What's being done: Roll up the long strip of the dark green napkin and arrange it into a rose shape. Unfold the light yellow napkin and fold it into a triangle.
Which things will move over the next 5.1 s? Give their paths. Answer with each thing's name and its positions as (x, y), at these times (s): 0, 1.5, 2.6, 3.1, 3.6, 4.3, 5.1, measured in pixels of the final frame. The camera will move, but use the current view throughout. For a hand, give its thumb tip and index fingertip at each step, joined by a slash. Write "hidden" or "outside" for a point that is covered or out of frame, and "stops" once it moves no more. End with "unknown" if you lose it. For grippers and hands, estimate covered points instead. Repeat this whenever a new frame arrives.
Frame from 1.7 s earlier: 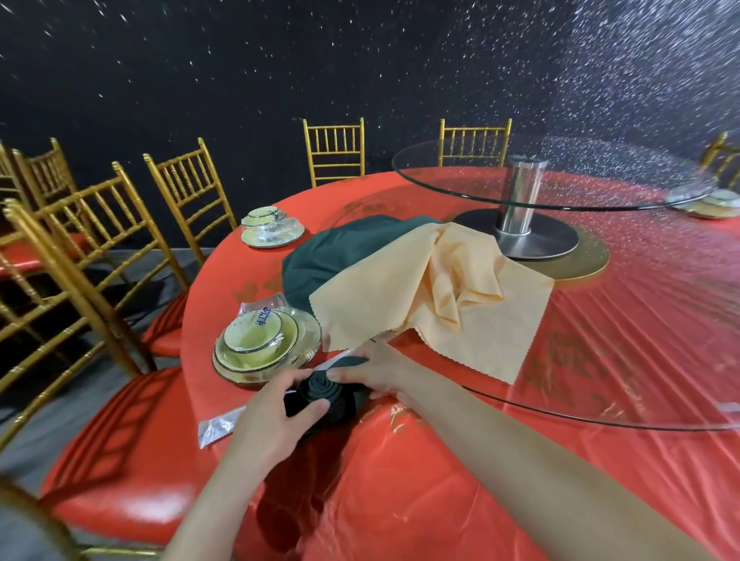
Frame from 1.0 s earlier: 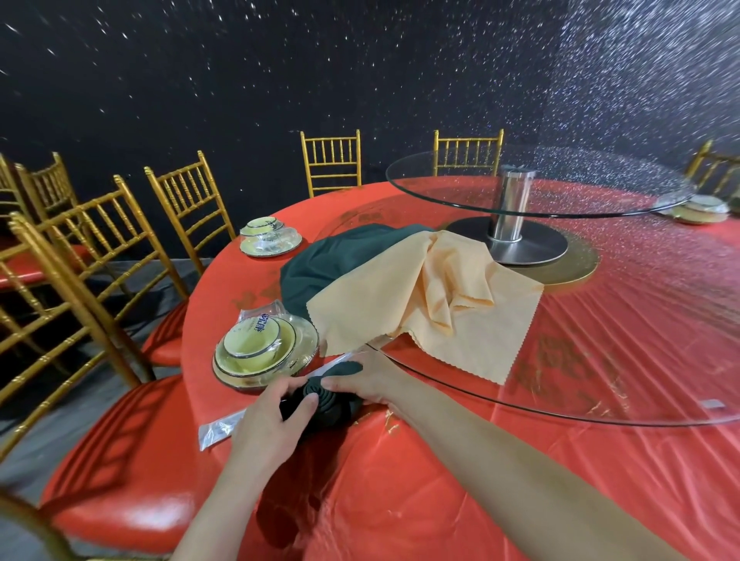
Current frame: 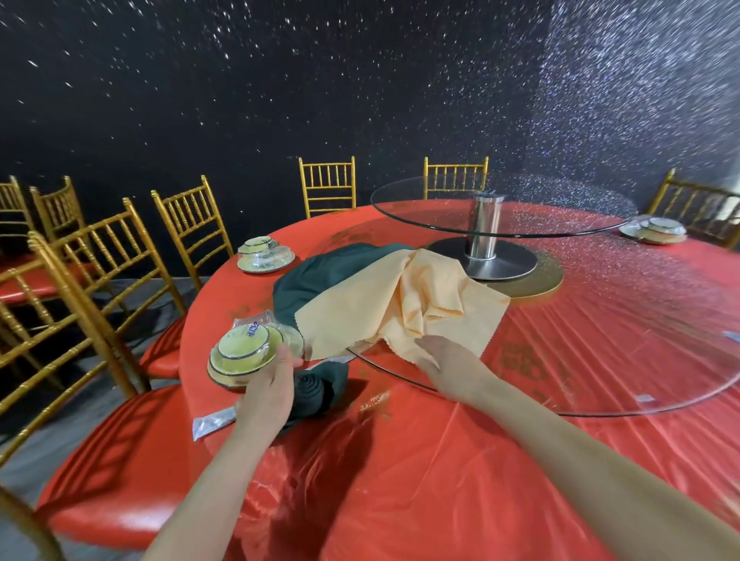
light yellow napkin: (405, 304) (442, 316) (560, 369) (612, 416) (590, 416) (564, 382) (531, 351)
left hand: (285, 338)/(310, 359) (357, 335)/(338, 309) (572, 372)/(535, 335) (547, 377)/(562, 336) (521, 336)/(511, 303) (444, 299)/(453, 304) (498, 323)/(479, 310)
right hand: (417, 362)/(416, 342) (494, 404)/(492, 360) (696, 465)/(659, 444) outside/(730, 542) (665, 453)/(669, 423) (682, 292)/(678, 294) (553, 337)/(561, 311)

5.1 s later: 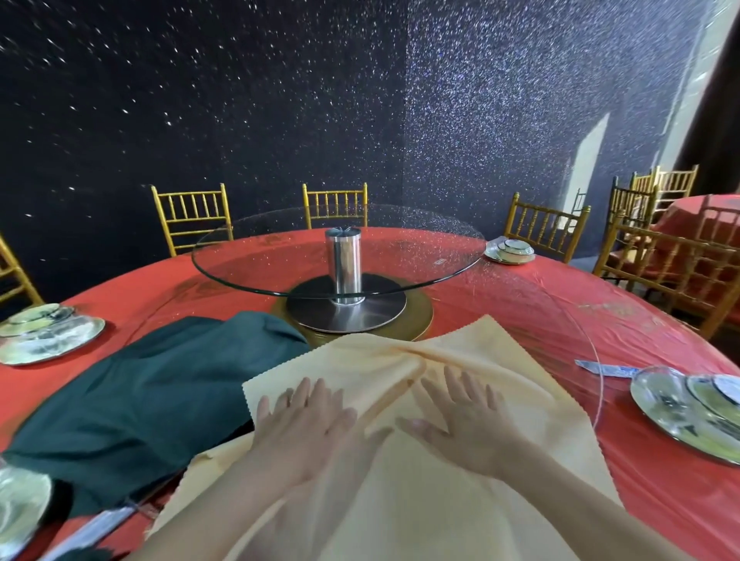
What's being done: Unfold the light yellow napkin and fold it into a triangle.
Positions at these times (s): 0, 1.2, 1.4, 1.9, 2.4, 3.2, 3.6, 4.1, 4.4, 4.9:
light yellow napkin: (387, 445) (424, 511) (434, 525) outside outside outside (413, 554) (381, 503) (366, 474) (378, 448)
left hand: (347, 409)/(329, 388) (417, 532)/(398, 507) (424, 524)/(398, 485) outside/(470, 542) outside outside outside (338, 531)/(357, 470) (305, 487)/(326, 482) (323, 467)/(297, 455)
right hand: (411, 419)/(424, 373) outside/(472, 473) outside/(515, 520) outside outside outside (603, 481)/(619, 500) (450, 375)/(449, 361) (380, 431)/(409, 367) (337, 433)/(354, 391)

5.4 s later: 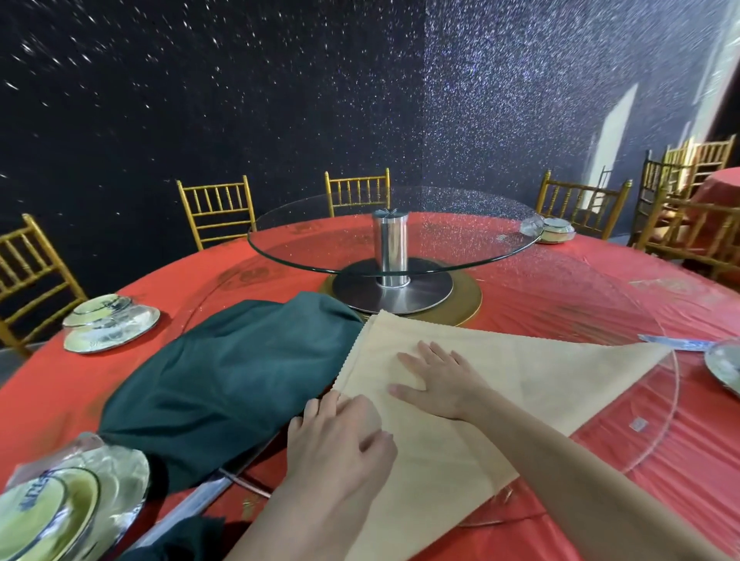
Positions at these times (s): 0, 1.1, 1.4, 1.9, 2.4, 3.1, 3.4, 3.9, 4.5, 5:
light yellow napkin: (451, 416) (417, 410) (422, 412) (506, 512) (538, 555) (522, 540) stops
left hand: (386, 425)/(362, 419) (452, 517)/(463, 470) (409, 505)/(454, 480) outside outside outside/(679, 535) outside/(683, 533) outside/(690, 557) outside outside
right hand: (392, 386)/(399, 354) (581, 452)/(558, 420) (590, 454)/(581, 450) outside outside outside outside/(689, 512) outside/(728, 499) outside/(736, 488) outside

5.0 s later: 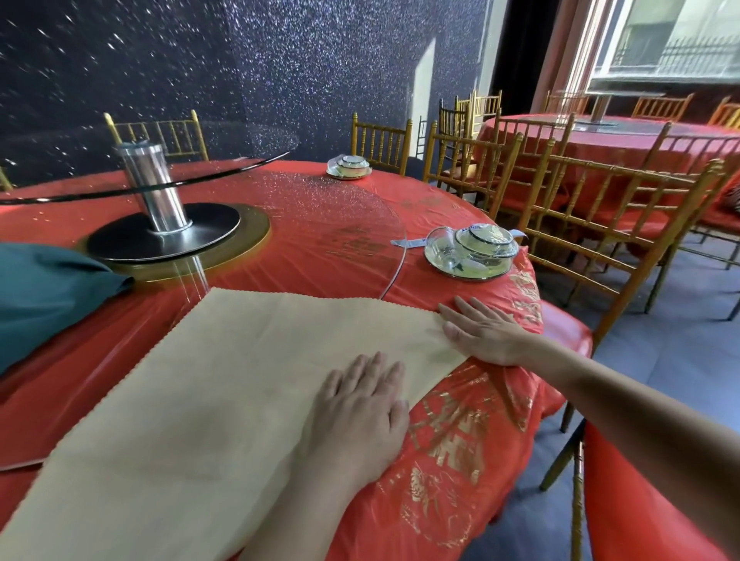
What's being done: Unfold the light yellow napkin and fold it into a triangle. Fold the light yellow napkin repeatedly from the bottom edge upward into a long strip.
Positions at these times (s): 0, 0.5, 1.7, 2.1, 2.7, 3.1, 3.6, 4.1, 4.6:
light yellow napkin: (225, 399) (225, 399) (225, 399) (225, 399) (225, 399) (225, 399) (225, 399) (225, 399) (241, 415)
left hand: (404, 392)/(402, 346) (404, 393)/(392, 356) (286, 469)/(261, 413) (215, 507)/(211, 441) outside/(122, 495) outside/(80, 534) outside outside/(165, 549) outside
right hand: (443, 329)/(436, 304) (376, 356)/(375, 317) (300, 460)/(280, 387) (286, 463)/(277, 389) (284, 471)/(275, 391) (284, 477)/(276, 392) (285, 480)/(279, 389) (331, 473)/(306, 394) (390, 429)/(383, 428)

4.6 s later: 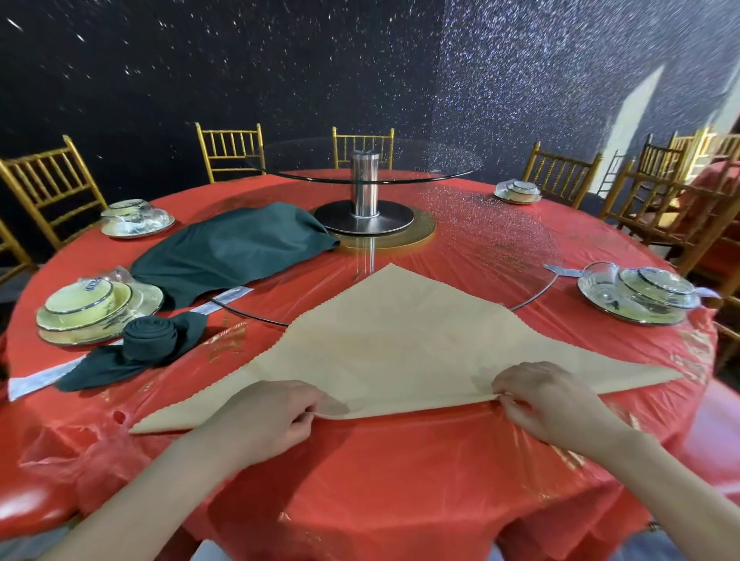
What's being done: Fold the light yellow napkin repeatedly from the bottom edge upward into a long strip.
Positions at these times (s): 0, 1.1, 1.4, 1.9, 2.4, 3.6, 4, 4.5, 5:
left hand: (311, 407)/(316, 411) (505, 413)/(485, 362) (504, 419)/(489, 363) (507, 418)/(489, 361) (509, 418)/(491, 361) (410, 437)/(389, 382) (360, 450)/(356, 388) (300, 433)/(311, 388) (301, 414)/(315, 405)
right hand: (505, 397)/(497, 398) (488, 375)/(498, 370) (532, 369)/(545, 370) (560, 377)/(555, 367) (582, 378)/(569, 346) (442, 424)/(421, 368) (410, 439)/(394, 382) (410, 438)/(389, 386) (477, 383)/(468, 383)

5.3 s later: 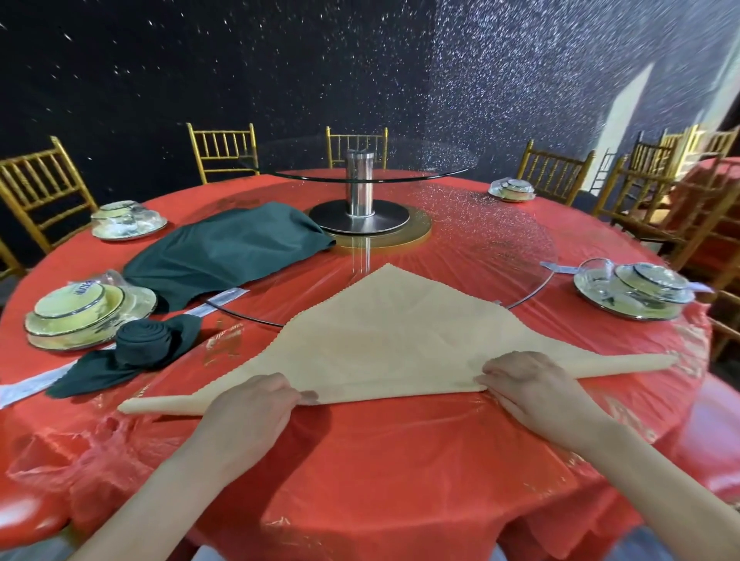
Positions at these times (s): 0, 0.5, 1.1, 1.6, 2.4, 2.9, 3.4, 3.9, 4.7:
left hand: (283, 434)/(293, 426) (284, 374)/(296, 372) (447, 392)/(440, 350) (478, 401)/(461, 349) (476, 401)/(464, 347) (483, 397)/(464, 348) (473, 400)/(456, 349) (416, 422)/(389, 361) (363, 422)/(343, 363)
right hand: (490, 381)/(485, 386) (488, 371)/(481, 374) (476, 370)/(479, 380) (487, 380)/(472, 345) (561, 365)/(550, 337) (565, 350)/(570, 314) (457, 373)/(449, 336) (448, 383)/(442, 339) (388, 402)/(374, 355)

